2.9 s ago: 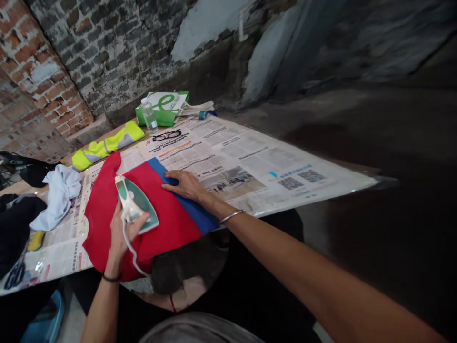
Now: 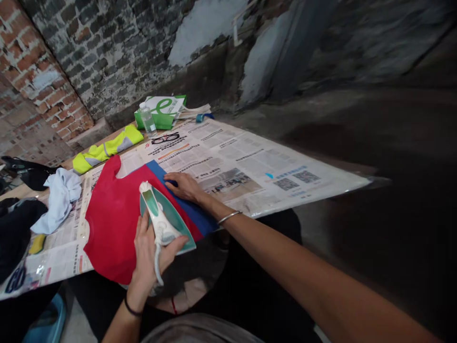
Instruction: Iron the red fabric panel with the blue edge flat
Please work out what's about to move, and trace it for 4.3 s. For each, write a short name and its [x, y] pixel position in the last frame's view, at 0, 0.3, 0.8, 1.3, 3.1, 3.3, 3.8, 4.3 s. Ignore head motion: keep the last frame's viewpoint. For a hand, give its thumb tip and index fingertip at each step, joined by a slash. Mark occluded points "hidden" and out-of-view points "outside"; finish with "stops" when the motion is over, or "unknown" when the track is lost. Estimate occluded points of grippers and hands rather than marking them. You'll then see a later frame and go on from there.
white and teal clothes iron: [164, 221] [143, 181] [148, 232] [132, 190] hidden [136, 205] [142, 215] [151, 198]
left hand: [181, 238]/[162, 213] [154, 182]/[143, 175] [156, 251]/[143, 231] [141, 194]/[132, 185] unknown

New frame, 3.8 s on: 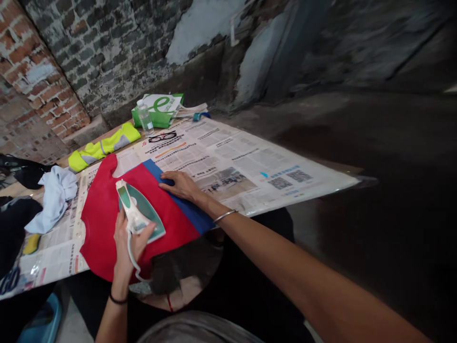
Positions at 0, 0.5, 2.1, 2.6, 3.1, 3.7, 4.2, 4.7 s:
white and teal clothes iron: [139, 213] [148, 196] [138, 218] [144, 203] [141, 213] [145, 221] [140, 207] [129, 230]
left hand: [149, 222]/[138, 208] [161, 203]/[147, 188] [147, 230]/[136, 214] [152, 214]/[141, 196] [149, 224]/[140, 209] [153, 237]/[142, 215] [148, 216]/[140, 203] [136, 246]/[125, 228]

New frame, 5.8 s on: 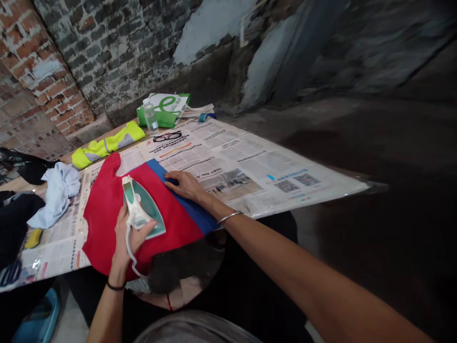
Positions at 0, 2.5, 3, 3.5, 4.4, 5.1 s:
white and teal clothes iron: [143, 210] [145, 190] [142, 230] [136, 190] [134, 195] [150, 225]
left hand: [150, 221]/[139, 204] [152, 199]/[143, 186] [150, 246]/[137, 225] [145, 195]/[135, 185] [142, 203]/[133, 190] [159, 243]/[146, 220]

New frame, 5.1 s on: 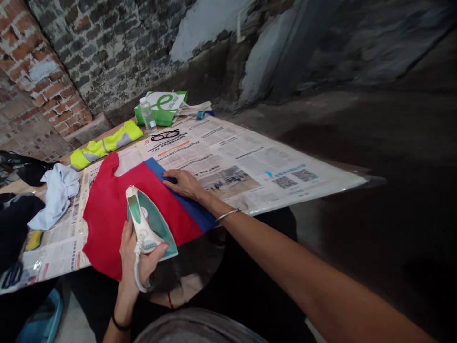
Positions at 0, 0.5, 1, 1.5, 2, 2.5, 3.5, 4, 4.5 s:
white and teal clothes iron: [149, 225] [143, 186] [146, 189] [150, 193] [147, 212] [135, 207] [145, 214] [141, 198] [156, 221]
left hand: [159, 243]/[145, 220] [151, 190]/[142, 178] unknown

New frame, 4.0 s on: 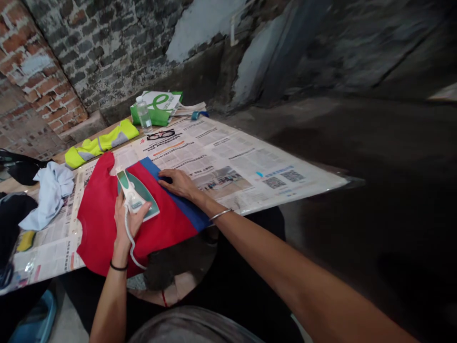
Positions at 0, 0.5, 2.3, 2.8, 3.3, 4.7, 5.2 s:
white and teal clothes iron: [137, 197] [151, 221] [136, 202] [139, 220] [132, 191] [149, 220] [145, 200]
left hand: [144, 204]/[136, 191] [165, 240]/[148, 214] [145, 209]/[135, 197] [147, 235]/[136, 215] [142, 197]/[132, 185] [162, 236]/[142, 211] [154, 211]/[142, 192]

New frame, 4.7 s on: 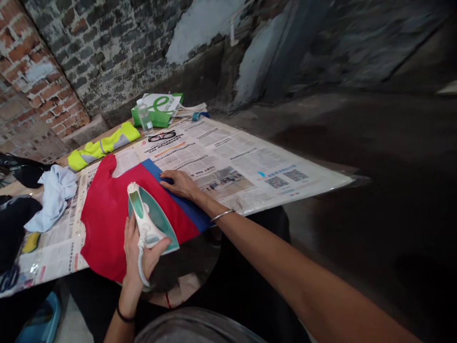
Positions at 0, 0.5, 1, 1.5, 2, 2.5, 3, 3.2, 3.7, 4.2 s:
white and teal clothes iron: [151, 221] [147, 201] [145, 216] [148, 217] [145, 218] [143, 220] [135, 196] [139, 214] [142, 216] hidden
left hand: [164, 237]/[144, 212] [156, 212]/[144, 193] [156, 231]/[144, 212] [156, 233]/[142, 211] unknown

